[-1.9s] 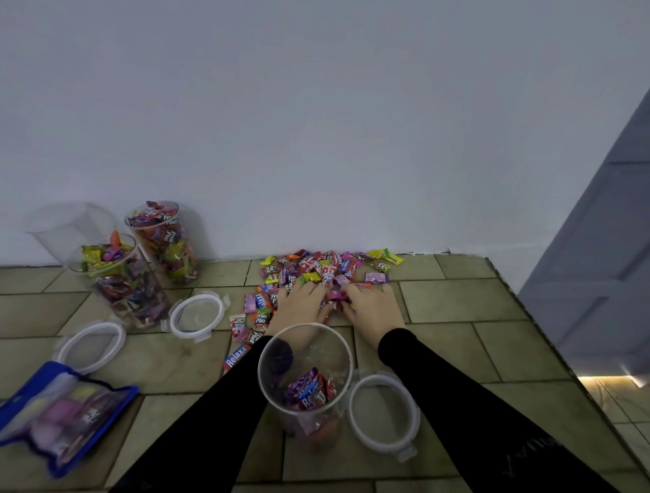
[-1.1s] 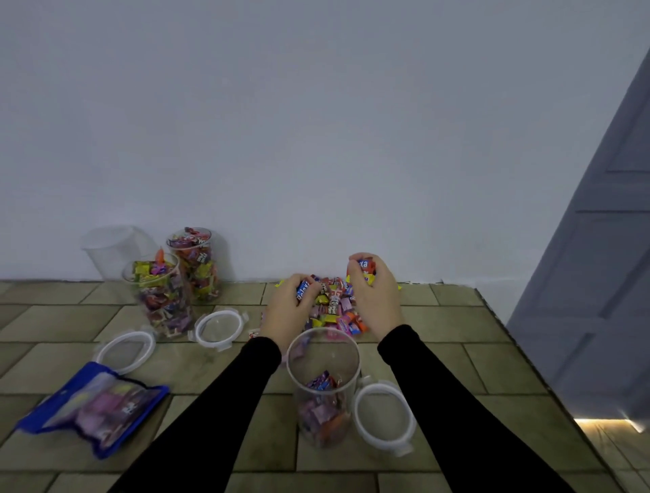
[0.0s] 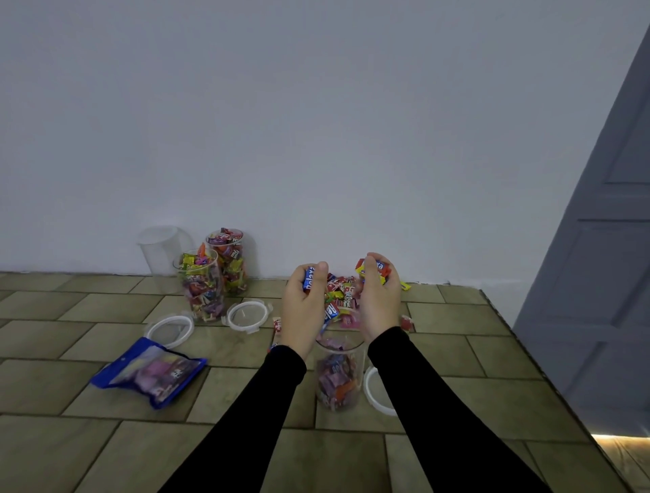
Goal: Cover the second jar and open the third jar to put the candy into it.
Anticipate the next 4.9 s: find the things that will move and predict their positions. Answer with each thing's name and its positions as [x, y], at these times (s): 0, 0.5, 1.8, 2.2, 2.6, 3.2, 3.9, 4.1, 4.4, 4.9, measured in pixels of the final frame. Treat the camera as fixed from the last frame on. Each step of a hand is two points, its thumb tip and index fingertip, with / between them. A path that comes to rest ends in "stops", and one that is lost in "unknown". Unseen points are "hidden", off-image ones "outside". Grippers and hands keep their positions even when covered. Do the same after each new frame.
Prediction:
handful of candies with blue and purple wrappers: [309, 278] [317, 297] hidden hidden hidden hidden hidden hidden hidden hidden
handful of candies with red and yellow wrappers: [374, 269] [371, 272] [335, 280] [345, 284] [344, 289] hidden hidden hidden hidden hidden
left hand: [320, 261]/[326, 282] [329, 283]/[331, 279] [309, 299]/[341, 315] [308, 300]/[342, 315] [309, 299]/[345, 315] [310, 298]/[348, 315] [324, 296]/[330, 306] [324, 303]/[322, 300] [327, 291]/[314, 277] [323, 289]/[317, 280]
right hand: [368, 257]/[364, 255] [364, 257]/[359, 257] [322, 287]/[324, 279] [327, 288]/[341, 284] [327, 290]/[345, 291] [327, 284]/[326, 301] [354, 275]/[350, 286] [343, 290]/[342, 295] [339, 291]/[337, 277] [330, 293]/[330, 280]

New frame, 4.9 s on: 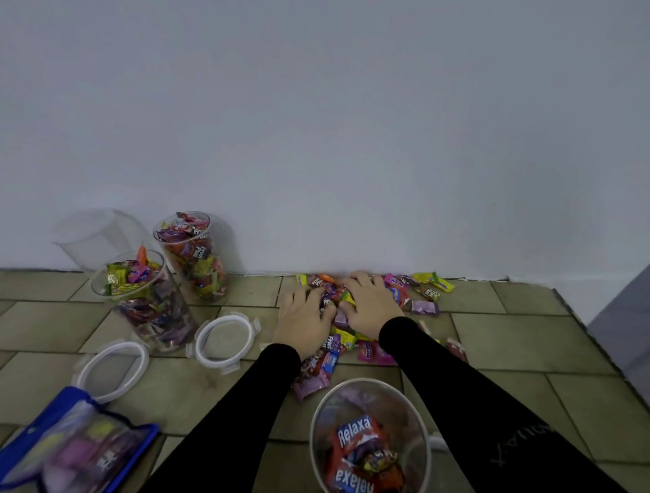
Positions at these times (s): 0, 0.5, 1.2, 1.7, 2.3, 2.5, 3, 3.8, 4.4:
handful of candies with purple wrappers: hidden [321, 326] [321, 298] [304, 305] [323, 376] [327, 382] [330, 395] hidden hidden
handful of candies with red, blue and yellow wrappers: hidden [361, 317] [382, 281] [414, 294] [418, 323] [414, 321] [421, 323] [407, 334] [369, 362]
left hand: [331, 299]/[322, 281] [332, 323]/[322, 310] [330, 302]/[325, 288] [319, 298]/[312, 281] [355, 362]/[345, 352] [366, 368]/[348, 366] [386, 389]/[350, 379] [293, 373]/[368, 379] [290, 365]/[366, 383]
right hand: [341, 301]/[341, 278] [362, 326]/[356, 302] [382, 285]/[379, 264] [406, 290]/[410, 264] [414, 322]/[421, 293] [409, 321]/[417, 292] [419, 324]/[426, 295] [397, 329]/[401, 304] [357, 356]/[353, 375]

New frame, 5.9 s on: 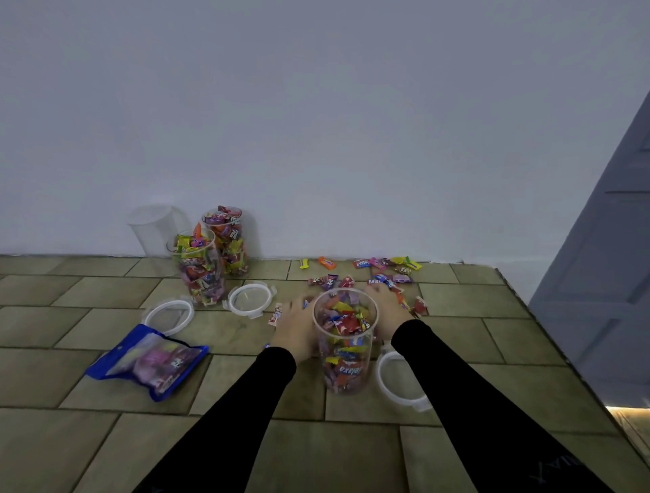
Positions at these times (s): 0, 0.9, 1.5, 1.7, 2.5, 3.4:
handful of mixed wrapped candies: hidden hidden [307, 263] [304, 248] [318, 277] hidden
handful of candies with pink wrappers: hidden hidden [373, 253] [375, 240] [375, 257] [366, 258]
left hand: [329, 333]/[323, 298] [314, 323]/[320, 294] [312, 258]/[322, 249] [310, 241]/[320, 230] [332, 265]/[343, 260] [305, 281]/[351, 293]
right hand: [354, 313]/[357, 289] [347, 308]/[343, 296] [359, 245]/[353, 238] [361, 229]/[354, 223] [365, 241]/[358, 236] [352, 246]/[351, 242]

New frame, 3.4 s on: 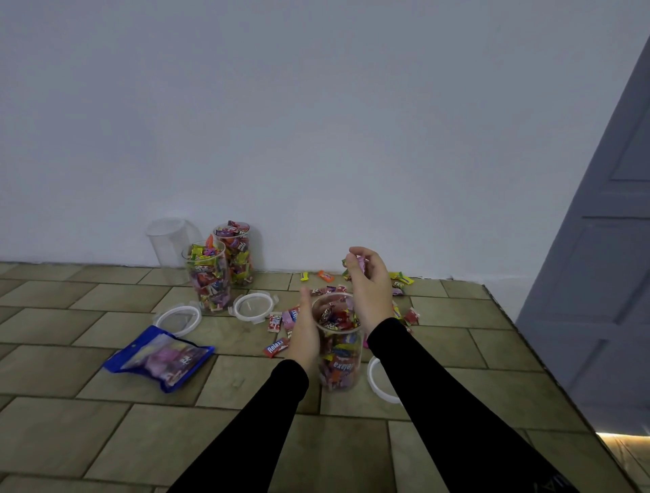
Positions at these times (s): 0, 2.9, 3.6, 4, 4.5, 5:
handful of candies with red and blue wrappers: hidden [309, 303] [309, 254] [311, 264] [321, 274] [334, 313]
handful of candies with yellow and pink wrappers: hidden [353, 297] [365, 251] [369, 261] [364, 264] [363, 265]
left hand: [306, 285]/[346, 298] [322, 309]/[318, 306] [312, 251]/[313, 244] [312, 262]/[315, 254] [326, 271]/[327, 263] [305, 282]/[319, 277]
right hand: [347, 255]/[346, 251] [351, 301]/[342, 299] [356, 249]/[354, 238] [362, 256]/[362, 244] [358, 260]/[357, 249] [356, 261]/[354, 251]

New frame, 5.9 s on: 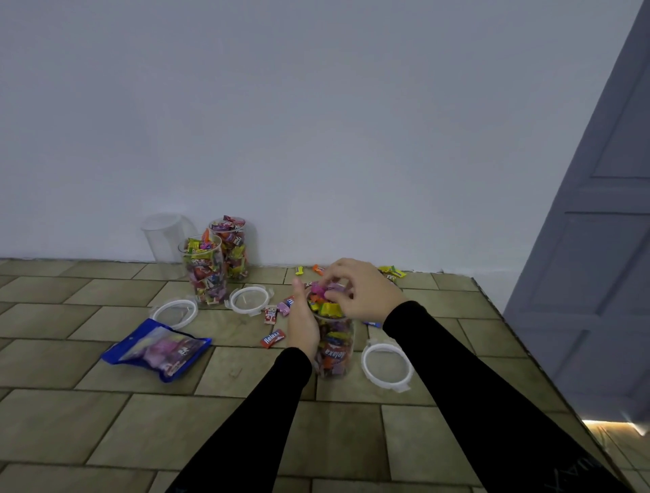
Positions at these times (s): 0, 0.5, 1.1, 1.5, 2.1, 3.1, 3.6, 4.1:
handful of candies with orange and purple wrappers: hidden hidden hidden hidden hidden [331, 282] [326, 275] [318, 264]
handful of candies with yellow and dark wrappers: hidden hidden hidden hidden hidden [352, 284] [355, 281] [361, 265]
left hand: [301, 272]/[329, 283] [297, 281]/[335, 292] [299, 280]/[335, 291] [290, 272]/[325, 286] [328, 281]/[324, 280] [339, 280]/[333, 283] [330, 276]/[334, 276] [316, 258]/[324, 252]
right hand: [329, 293]/[318, 289] [323, 309]/[320, 315] [324, 316]/[316, 309] [332, 276]/[332, 272] [362, 282]/[364, 280] [356, 282]/[349, 276] [367, 283]/[348, 261] [359, 256]/[350, 254]

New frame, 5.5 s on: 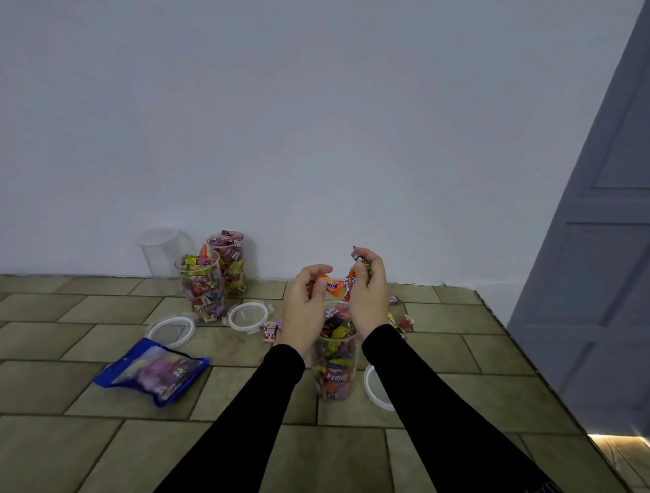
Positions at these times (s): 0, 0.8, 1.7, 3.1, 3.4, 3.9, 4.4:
handful of candies with orange and purple wrappers: [325, 288] [328, 316] hidden hidden hidden hidden hidden
handful of candies with yellow and dark wrappers: [360, 266] [355, 271] [326, 319] hidden hidden hidden hidden
left hand: [321, 278]/[333, 268] [297, 291]/[338, 300] [295, 291]/[334, 302] [294, 290]/[332, 304] [292, 291]/[333, 305] [355, 348]/[324, 323] [357, 355]/[323, 326]
right hand: [361, 263]/[353, 250] [357, 266]/[348, 255] [328, 281]/[319, 284] [334, 305]/[323, 299] [346, 309]/[328, 305] [398, 367]/[399, 354] [407, 364]/[403, 364]

